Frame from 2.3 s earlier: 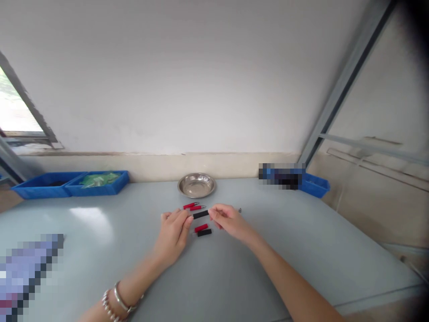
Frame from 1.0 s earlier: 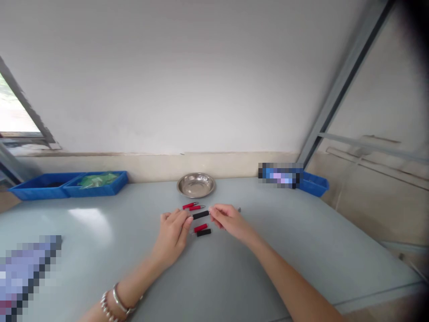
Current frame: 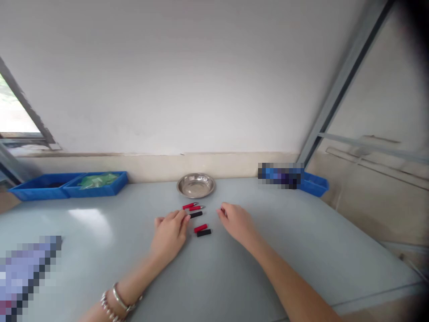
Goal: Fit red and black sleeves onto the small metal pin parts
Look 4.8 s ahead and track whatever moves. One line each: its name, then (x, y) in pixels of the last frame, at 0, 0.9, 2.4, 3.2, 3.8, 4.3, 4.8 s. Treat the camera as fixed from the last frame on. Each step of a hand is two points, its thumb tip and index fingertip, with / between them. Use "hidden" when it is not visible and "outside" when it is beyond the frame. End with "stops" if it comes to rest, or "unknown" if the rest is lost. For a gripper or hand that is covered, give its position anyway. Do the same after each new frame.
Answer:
black sleeved pin: (196, 215) (196, 223) stops
red sleeved pin: (195, 208) (195, 208) (195, 212) (194, 214) (194, 210) (202, 215) (202, 215)
left hand: (189, 217)/(188, 224) (189, 225)/(190, 226) (188, 215)/(191, 219) (184, 219)/(186, 217) (184, 214)/(186, 214) (191, 218)/(192, 218) (194, 221)/(195, 218)
right hand: (220, 210)/(222, 218) (233, 214)/(234, 219) (230, 217)/(232, 218) (229, 215)/(232, 218) (219, 209)/(225, 217) (212, 209)/(215, 224) (211, 209)/(217, 224)

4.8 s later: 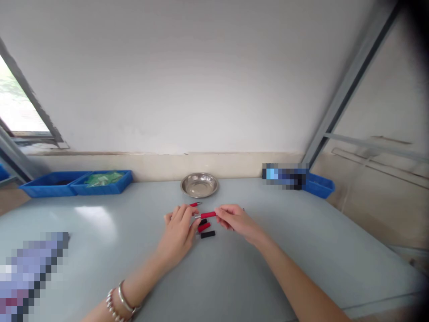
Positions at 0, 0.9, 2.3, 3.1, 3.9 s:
left hand: (199, 220)/(200, 218) (198, 218)/(197, 227) stops

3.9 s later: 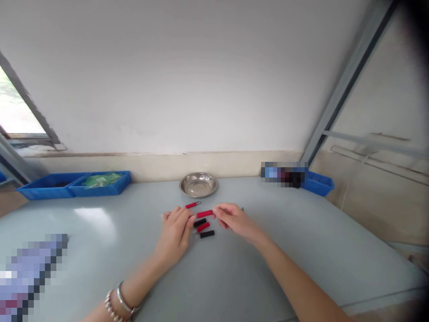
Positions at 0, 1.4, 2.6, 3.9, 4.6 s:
red sleeved pin: (204, 214) (204, 213) (198, 213) (197, 218) (197, 219)
right hand: (214, 208)/(216, 222) (213, 210)/(215, 216) (220, 210)/(222, 218) (222, 214)/(225, 222) (230, 217)/(231, 221)

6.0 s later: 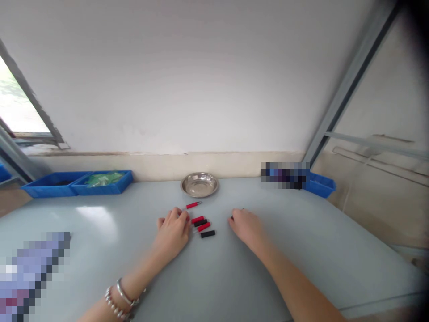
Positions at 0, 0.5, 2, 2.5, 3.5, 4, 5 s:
red sleeved pin: (192, 205) (192, 205) (195, 209) (202, 208) (208, 213) stops
left hand: (188, 221)/(189, 222) (185, 218)/(188, 215) (183, 213)/(188, 214) (188, 212)/(190, 215) (197, 219)/(199, 216) (199, 220)/(199, 217) (197, 219)/(199, 222)
right hand: (233, 220)/(235, 222) (232, 220)/(234, 223) (231, 219)/(233, 223) (217, 206)/(219, 219) (214, 207)/(222, 221) stops

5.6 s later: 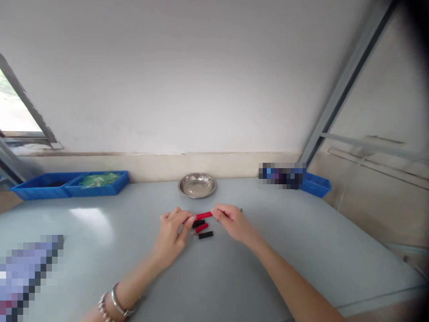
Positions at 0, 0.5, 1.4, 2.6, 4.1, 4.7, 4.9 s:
red sleeved pin: (204, 216) (203, 217) (201, 213) (202, 214) (191, 214) (191, 218) (192, 218)
left hand: (194, 219)/(195, 228) (197, 217)/(188, 234) (194, 212)/(188, 231) (193, 214)/(189, 232) (183, 215)/(182, 223) (183, 221)/(184, 223) (183, 221)/(185, 222)
right hand: (213, 210)/(225, 220) (213, 213)/(225, 222) (212, 211)/(214, 220) (213, 208)/(213, 222) (231, 221)/(232, 224) (227, 218)/(233, 221) (225, 217)/(230, 222)

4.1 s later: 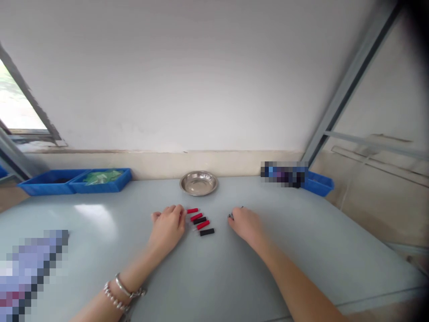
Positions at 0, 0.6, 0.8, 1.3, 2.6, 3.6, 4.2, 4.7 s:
black sleeved pin: (207, 232) (207, 232) (207, 232) (207, 232) (205, 230) (205, 231) (204, 230) (204, 217)
left hand: (185, 212)/(183, 220) (184, 218)/(185, 220) (184, 218)/(187, 219) (185, 218)/(191, 216) (186, 219)/(193, 218) (194, 232)/(193, 233) (193, 231)/(194, 235) (191, 220)/(193, 224)
right hand: (232, 219)/(233, 222) (228, 216)/(234, 218) (226, 215)/(231, 219) (217, 232)/(218, 230) (218, 230)/(214, 230) (235, 209)/(235, 212) (232, 218)/(234, 220) (223, 212)/(226, 219)

